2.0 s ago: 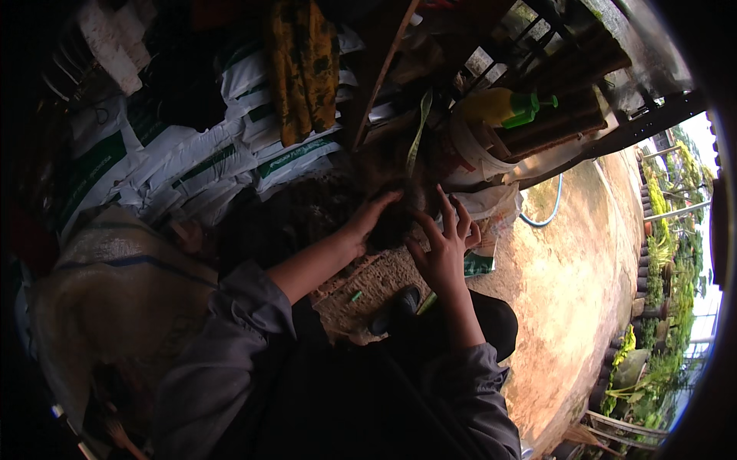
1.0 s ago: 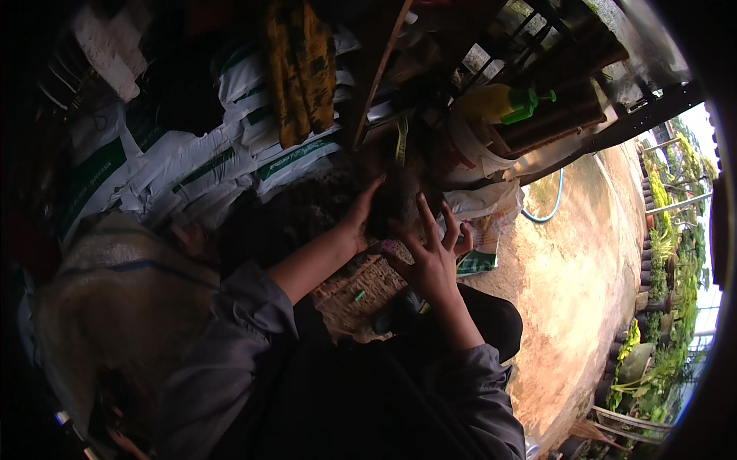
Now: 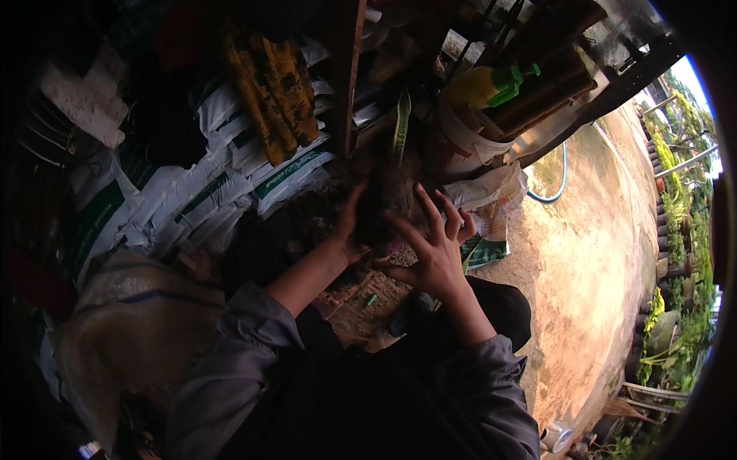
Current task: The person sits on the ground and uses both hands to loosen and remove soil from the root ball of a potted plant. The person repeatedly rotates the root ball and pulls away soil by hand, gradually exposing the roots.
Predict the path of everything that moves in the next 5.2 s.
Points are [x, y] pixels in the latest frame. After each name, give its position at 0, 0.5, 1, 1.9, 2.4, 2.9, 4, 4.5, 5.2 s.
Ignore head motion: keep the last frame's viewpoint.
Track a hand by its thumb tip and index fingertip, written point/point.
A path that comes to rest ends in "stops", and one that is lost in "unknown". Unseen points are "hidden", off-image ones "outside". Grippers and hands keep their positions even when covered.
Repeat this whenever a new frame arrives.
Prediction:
snake plant with fibrous soil root ball: [387, 207] [387, 209] [383, 205] [388, 211] [390, 211] [390, 212] [327, 178] stops
left hand: [363, 179]/[397, 183] [360, 181]/[395, 180] [354, 177]/[394, 179] [373, 188]/[399, 192] [384, 196]/[396, 190] [363, 190]/[398, 188] [287, 158]/[331, 142] [288, 170]/[336, 167] [315, 168]/[339, 167]
right hand: [386, 267]/[385, 218] [387, 261]/[384, 229] [383, 259]/[379, 239] [394, 250]/[403, 210] [395, 250]/[398, 216] [399, 257]/[412, 211] [411, 225]/[423, 215] [370, 249]/[368, 237] [364, 243]/[363, 234]

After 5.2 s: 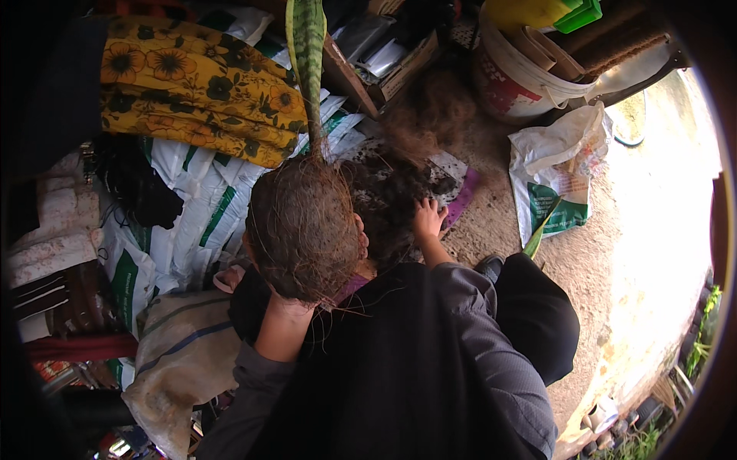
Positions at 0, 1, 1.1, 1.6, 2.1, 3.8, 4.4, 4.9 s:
purple and white sheet holding soil: [397, 209] [397, 209] [397, 209] [397, 209] [397, 209] [401, 225] stops
left hand: [276, 225]/[330, 184] [277, 219]/[329, 188] [276, 219]/[329, 188] [272, 226]/[320, 195] [271, 229]/[318, 197] [246, 237]/[328, 205] [246, 229]/[323, 198] [248, 245]/[330, 204]
right hand: [419, 211]/[417, 200] [425, 196]/[429, 182] [410, 208]/[407, 192] [404, 219]/[400, 213] [408, 216]/[406, 214] [439, 214]/[455, 208] [433, 217]/[439, 203] [446, 213]/[445, 209]

